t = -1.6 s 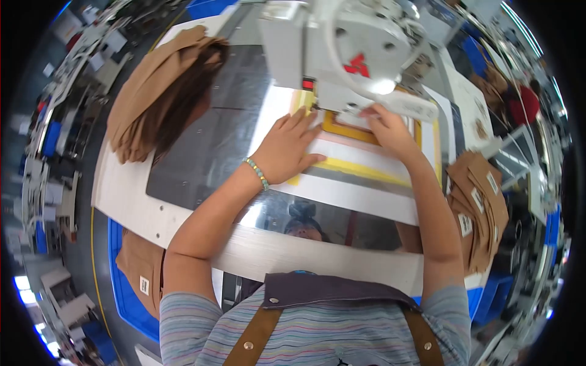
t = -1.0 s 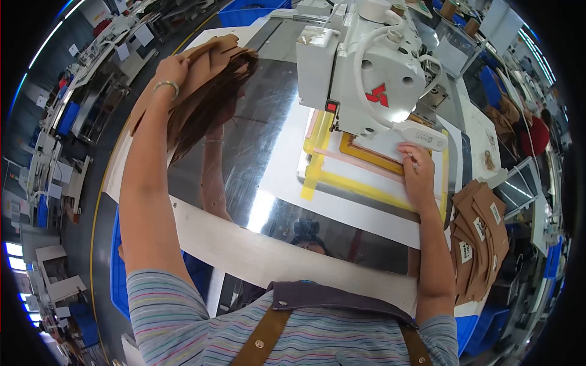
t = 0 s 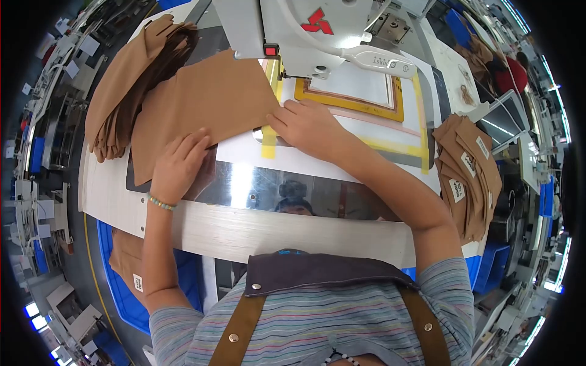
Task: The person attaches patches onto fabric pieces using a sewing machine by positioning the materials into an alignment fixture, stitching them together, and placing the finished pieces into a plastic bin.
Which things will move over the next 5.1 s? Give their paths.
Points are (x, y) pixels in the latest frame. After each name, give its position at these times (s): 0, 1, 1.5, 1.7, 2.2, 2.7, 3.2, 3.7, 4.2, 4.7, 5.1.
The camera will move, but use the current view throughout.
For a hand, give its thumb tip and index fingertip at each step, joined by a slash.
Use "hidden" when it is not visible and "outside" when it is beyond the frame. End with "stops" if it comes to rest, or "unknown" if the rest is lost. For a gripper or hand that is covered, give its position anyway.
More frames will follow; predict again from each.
large brown fabric panel: (201, 105) (347, 87) (367, 87) (363, 85) (347, 87) (350, 87) (357, 87) stops
brown patch with white label: (480, 148) (480, 148) (480, 148) (480, 148) (480, 148) (480, 148) (480, 148) (477, 144) (474, 144) (515, 168) (501, 159)
left hand: (201, 154)/(207, 137) (263, 103)/(279, 92) (276, 116)/(285, 93) (273, 115)/(279, 93) (272, 119)/(276, 92) (272, 121)/(274, 97) (269, 118)/(275, 96) (268, 117)/(275, 96) (266, 119)/(274, 96) stops
right hand: (283, 131)/(275, 121) (415, 134)/(415, 131) (414, 142)/(418, 125) (412, 142)/(418, 126) (413, 144)/(414, 126) (414, 144)/(416, 128) (413, 145)/(417, 129) (486, 147)/(486, 147) (484, 141)/(484, 145) (527, 180)/(527, 179) (512, 155)/(511, 147)

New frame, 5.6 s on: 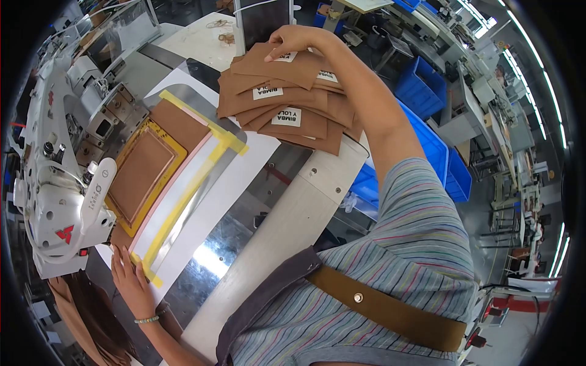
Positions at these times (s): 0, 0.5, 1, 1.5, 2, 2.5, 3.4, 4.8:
brown patch with white label: (279, 62) (285, 33) (298, 65) (287, 68) (175, 90) (137, 184) (136, 185) (146, 167)
left hand: (134, 266)/(122, 247) (134, 265)/(122, 247) (135, 266)/(123, 248) (136, 266)/(123, 247) (122, 263)/(110, 248) (116, 228)/(114, 221) (118, 216)/(115, 198) (118, 219)/(112, 207)
right hand: (269, 65)/(276, 53) (279, 14)/(267, 1) (327, 52)/(333, 45) (291, 66)/(297, 66) (176, 83)/(177, 78) (132, 176)/(130, 178) (139, 178)/(128, 188) (137, 205)/(131, 215)

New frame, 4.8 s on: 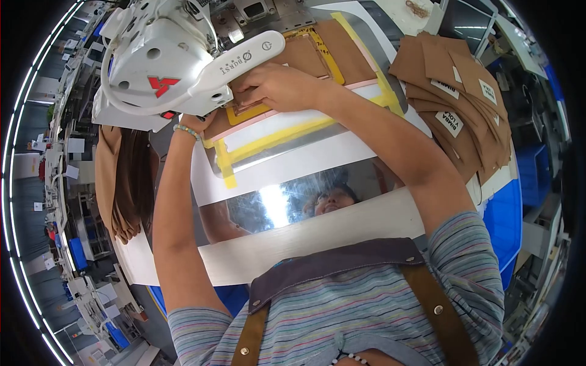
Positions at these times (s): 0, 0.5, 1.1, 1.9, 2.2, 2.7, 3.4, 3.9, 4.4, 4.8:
brown patch with white label: (279, 70) (281, 62) (282, 83) (290, 115) stops
left hand: (218, 101)/(218, 87) (218, 107)/(217, 92) (203, 106)/(204, 98) (211, 139)/(218, 128) (225, 151)/(232, 136) (253, 150)/(255, 122) (260, 146)/(259, 121) (261, 145)/(262, 122) (256, 142)/(256, 118) (243, 140)/(243, 117)
right hand: (258, 99)/(244, 106) (258, 95)/(241, 104) (258, 83)/(242, 85) (266, 114)/(252, 117) (334, 94)/(322, 85) (334, 98)/(320, 83) (321, 101)/(304, 88) (296, 110)/(284, 101) (271, 121)/(262, 112) (290, 120)/(281, 109)

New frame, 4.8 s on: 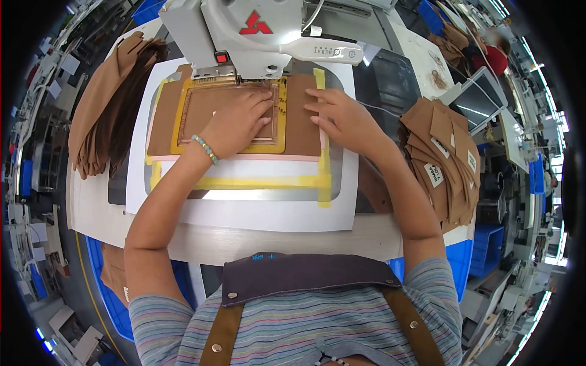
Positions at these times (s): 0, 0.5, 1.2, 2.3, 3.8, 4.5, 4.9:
large brown fabric panel: (231, 114) (231, 114) (231, 114) (231, 114) (231, 114) (285, 91) (311, 82)
brown patch with white label: (229, 113) (229, 113) (229, 113) (229, 113) hidden hidden (313, 78)
left hand: (264, 120)/(273, 101) (222, 136)/(234, 116) (245, 151)/(259, 126) (249, 109)/(260, 92) (190, 96)/(196, 85) (228, 79)/(228, 69) (245, 76)/(241, 72)
right hand: (318, 121)/(311, 109) (289, 146)/(271, 134) (279, 151)/(265, 139) unknown

